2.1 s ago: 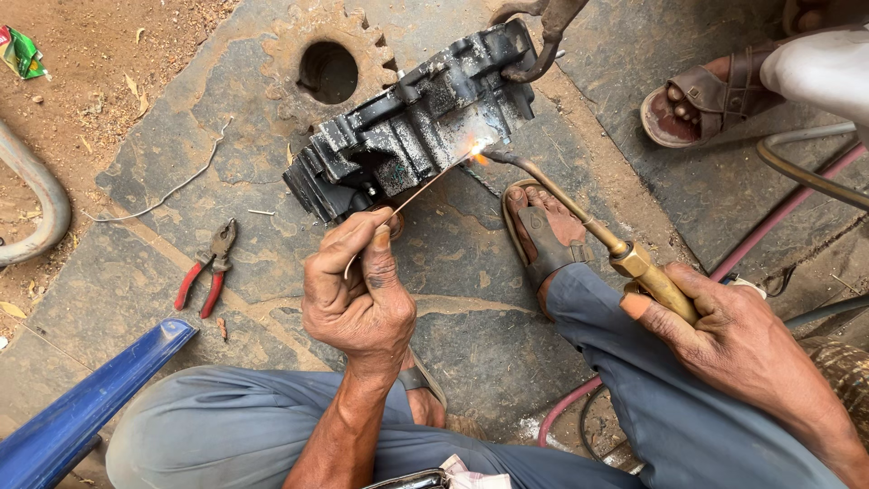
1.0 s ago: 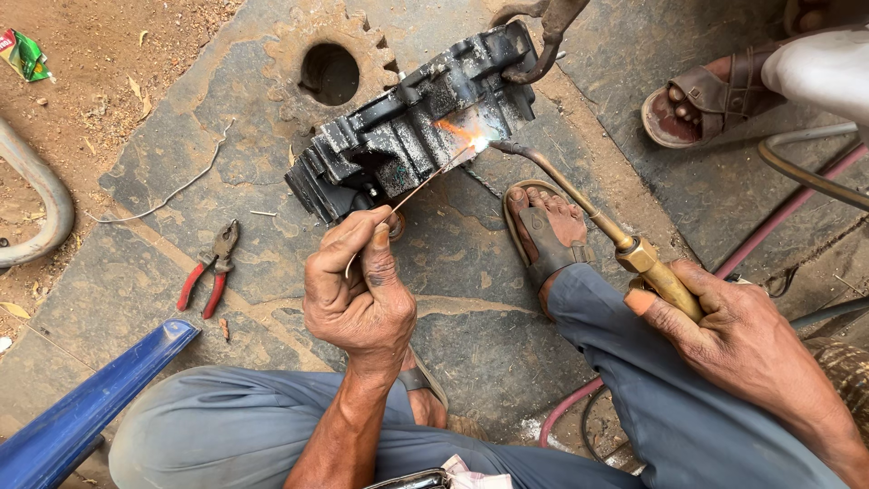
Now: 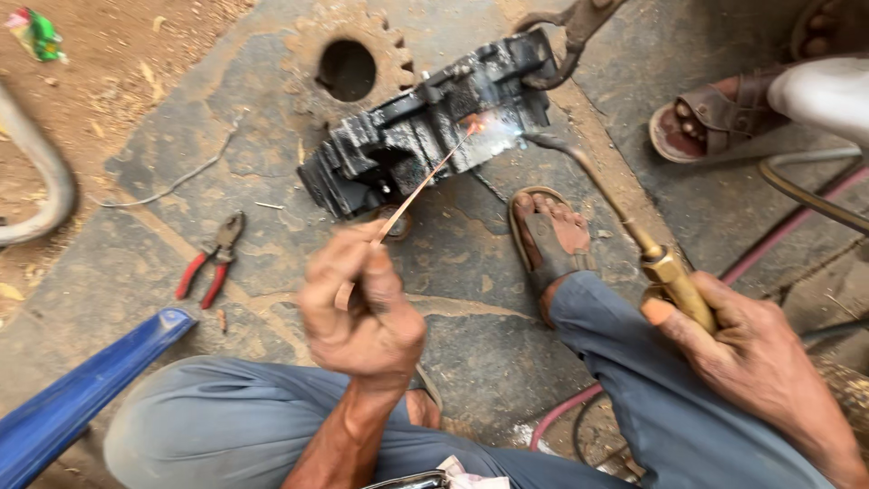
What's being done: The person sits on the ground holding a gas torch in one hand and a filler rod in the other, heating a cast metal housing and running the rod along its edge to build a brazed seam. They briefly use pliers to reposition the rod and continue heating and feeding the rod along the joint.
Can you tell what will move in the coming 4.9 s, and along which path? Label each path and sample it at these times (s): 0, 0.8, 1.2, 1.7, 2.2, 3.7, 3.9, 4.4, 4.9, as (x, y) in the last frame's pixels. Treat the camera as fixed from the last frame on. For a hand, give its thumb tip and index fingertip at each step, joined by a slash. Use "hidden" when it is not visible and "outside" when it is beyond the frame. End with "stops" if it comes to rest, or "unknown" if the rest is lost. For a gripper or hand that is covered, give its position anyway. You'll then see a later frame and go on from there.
brass gas torch: (650, 251) (638, 256) (638, 256) (637, 256) (634, 255) (632, 261) (638, 259) (632, 259) (629, 259)
thin metal filler rod: (403, 206) (416, 208) stops
left hand: (371, 254)/(348, 251) (399, 238)/(380, 230) (396, 240)/(376, 234) (398, 238)/(381, 233) (400, 238)/(383, 232) (400, 244)/(383, 240) (391, 248)/(374, 246) stops
right hand: (652, 316)/(669, 303) (637, 312)/(672, 315) (638, 312)/(670, 320) (637, 312)/(666, 313) (636, 311)/(666, 316) (642, 321)/(656, 309) (645, 320)/(660, 311) (641, 320)/(664, 320) (634, 319)/(660, 323)

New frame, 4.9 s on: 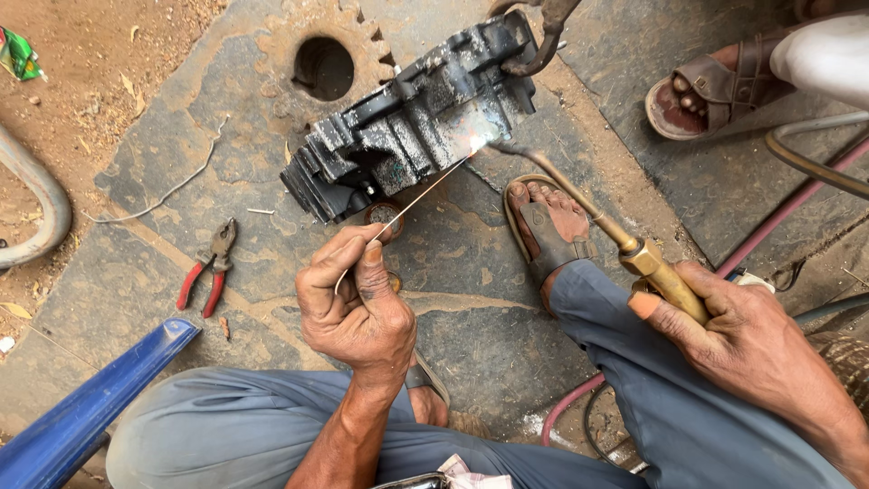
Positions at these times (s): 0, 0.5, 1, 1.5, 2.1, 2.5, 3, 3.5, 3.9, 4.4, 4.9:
thin metal filler rod: (398, 216) (399, 212) (397, 217) (400, 207) (402, 205) (402, 202) (411, 203) (417, 201) (417, 200) (412, 201) (410, 201)
left hand: (378, 249)/(359, 248) (379, 245)/(360, 245) (373, 250)/(354, 251) (381, 238)/(363, 238) (382, 235)/(365, 235) (379, 236)/(362, 236) (391, 234)/(375, 231) (398, 233)/(381, 234) (398, 233)/(381, 234) (389, 242)/(369, 236) (391, 234)/(379, 230)

